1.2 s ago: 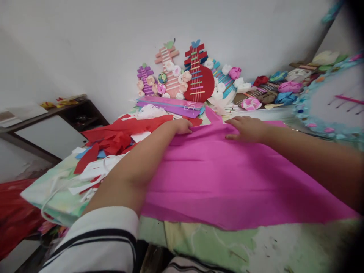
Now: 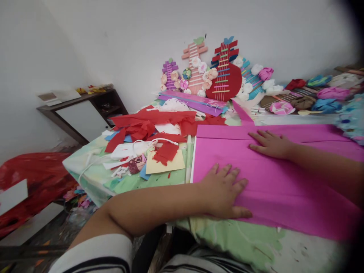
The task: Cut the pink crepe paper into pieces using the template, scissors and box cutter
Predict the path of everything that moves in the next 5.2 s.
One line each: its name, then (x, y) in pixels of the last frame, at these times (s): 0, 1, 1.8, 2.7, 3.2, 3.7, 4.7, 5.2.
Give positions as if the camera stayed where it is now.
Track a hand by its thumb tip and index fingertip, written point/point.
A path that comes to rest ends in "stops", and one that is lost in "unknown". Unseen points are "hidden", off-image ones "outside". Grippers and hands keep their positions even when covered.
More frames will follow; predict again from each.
green box cutter: hidden hidden hidden outside outside hidden (216, 124) (213, 125)
left hand: (254, 218)/(247, 180) (192, 172)/(187, 157) (229, 205)/(233, 178) unknown
right hand: (248, 145)/(249, 133) (228, 151)/(228, 137) outside outside unknown

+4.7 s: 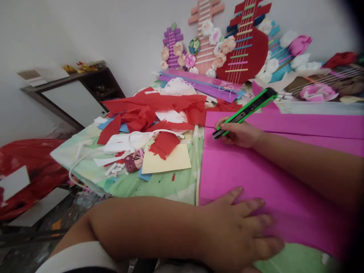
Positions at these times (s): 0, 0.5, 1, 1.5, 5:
green box cutter: (246, 112) (244, 114) (248, 108) (240, 122) hidden
pale yellow card template: (166, 160) (166, 160) (166, 160) (166, 160) (241, 182)
left hand: outside/(278, 238) outside/(284, 249) (282, 268)/(272, 223) (259, 230)/(254, 187) (213, 167)/(223, 163)
right hand: (219, 128)/(219, 128) (217, 130)/(217, 131) (216, 127)/(217, 130) (207, 140)/(206, 140) unknown

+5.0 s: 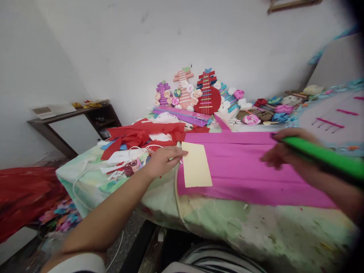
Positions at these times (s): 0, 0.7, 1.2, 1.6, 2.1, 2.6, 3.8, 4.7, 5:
green box cutter: (324, 158) (196, 181) (199, 174) (195, 173) (193, 171) (192, 171) (200, 131) (197, 136) (197, 136)
pale yellow card template: (196, 165) (202, 178) (193, 177) (189, 175) (187, 172) (186, 172) (195, 171) stops
left hand: (180, 156)/(187, 156) (177, 165)/(176, 166) (178, 187)/(179, 178) (177, 188)/(179, 179) (177, 189)/(178, 179) (177, 189)/(178, 177) (195, 181)/(193, 168) stops
right hand: (275, 144)/(265, 138) (194, 174)/(186, 162) (202, 168)/(193, 156) (198, 167)/(189, 155) (197, 165)/(189, 154) (195, 165)/(188, 155) (182, 141)/(185, 144) (182, 149)/(183, 151) (182, 150)/(182, 151)

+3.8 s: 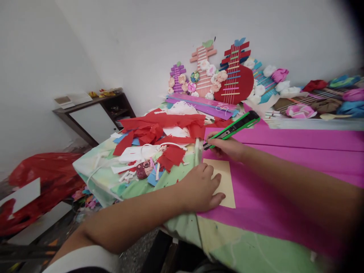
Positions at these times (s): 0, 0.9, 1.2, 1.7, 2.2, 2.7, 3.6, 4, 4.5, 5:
green box cutter: (233, 129) (226, 134) (225, 135) (226, 135) (224, 137) (224, 135) (222, 137) (224, 136) (223, 135) (223, 133)
right hand: (206, 141)/(209, 144) (205, 151)/(206, 153) (204, 152)/(205, 153) (205, 151)/(205, 152) (205, 154)/(204, 154) (205, 153)/(205, 155) (205, 155)/(206, 155) stops

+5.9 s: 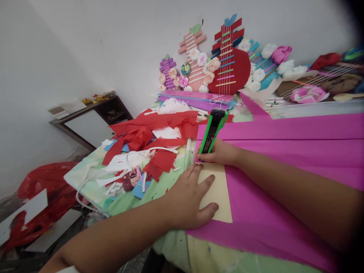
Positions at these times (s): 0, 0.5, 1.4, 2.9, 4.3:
green box cutter: (212, 133) (215, 130) (213, 130) (207, 132) (203, 133)
right hand: (198, 157)/(200, 158) (199, 154)/(203, 157) (200, 155)/(204, 157) (201, 157)/(207, 158) (203, 157)/(211, 157)

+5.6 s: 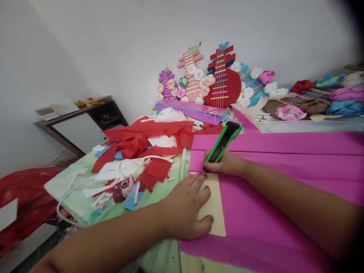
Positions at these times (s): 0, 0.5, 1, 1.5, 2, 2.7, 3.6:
left hand: (211, 221)/(208, 192) (211, 220)/(208, 191) (210, 221)/(208, 190) (211, 221)/(214, 185) (211, 220)/(219, 189) stops

